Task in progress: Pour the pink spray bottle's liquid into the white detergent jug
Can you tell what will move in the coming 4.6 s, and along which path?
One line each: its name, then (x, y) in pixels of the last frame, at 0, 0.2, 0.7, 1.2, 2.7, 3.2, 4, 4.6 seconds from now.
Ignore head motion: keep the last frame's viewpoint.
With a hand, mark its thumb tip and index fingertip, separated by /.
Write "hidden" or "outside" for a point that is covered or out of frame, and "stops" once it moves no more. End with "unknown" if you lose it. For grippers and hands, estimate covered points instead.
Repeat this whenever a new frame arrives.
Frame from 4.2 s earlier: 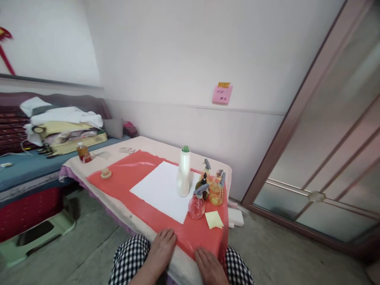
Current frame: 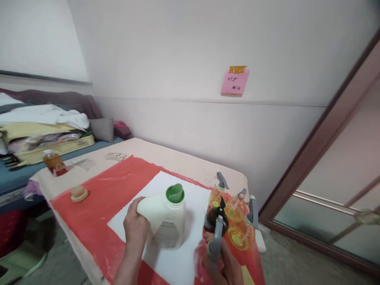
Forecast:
white detergent jug with green spout: (164, 219) (156, 217) stops
pink translucent spray bottle: (204, 260) (196, 245) (196, 244) (196, 246) (208, 257) (206, 253) (206, 256) (184, 275)
grey spray trigger head with tube: (216, 240) (201, 226) (207, 226) (207, 224) (215, 236) (209, 230) (209, 232) (219, 216)
left hand: (144, 212)/(145, 200) (137, 211)/(138, 201) (130, 215)/(129, 197) (126, 210)/(127, 200) (215, 269)/(210, 246) unknown
right hand: (208, 247)/(207, 238) (193, 236)/(193, 229) (207, 241)/(213, 223) (221, 249)/(224, 235) (202, 243)/(205, 236) (207, 241)/(206, 225) (207, 245)/(205, 230) (229, 231)/(227, 225)

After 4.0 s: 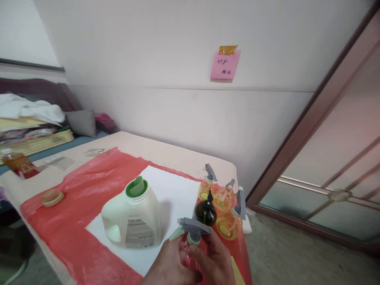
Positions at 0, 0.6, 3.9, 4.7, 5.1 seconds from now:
pink translucent spray bottle: (189, 256) (165, 280) hidden hidden (247, 179)
grey spray trigger head with tube: (194, 230) (206, 211) (180, 218) stops
left hand: (199, 277)/(204, 241) outside/(179, 271) unknown
right hand: (191, 245)/(189, 228) (214, 227)/(212, 220) unknown

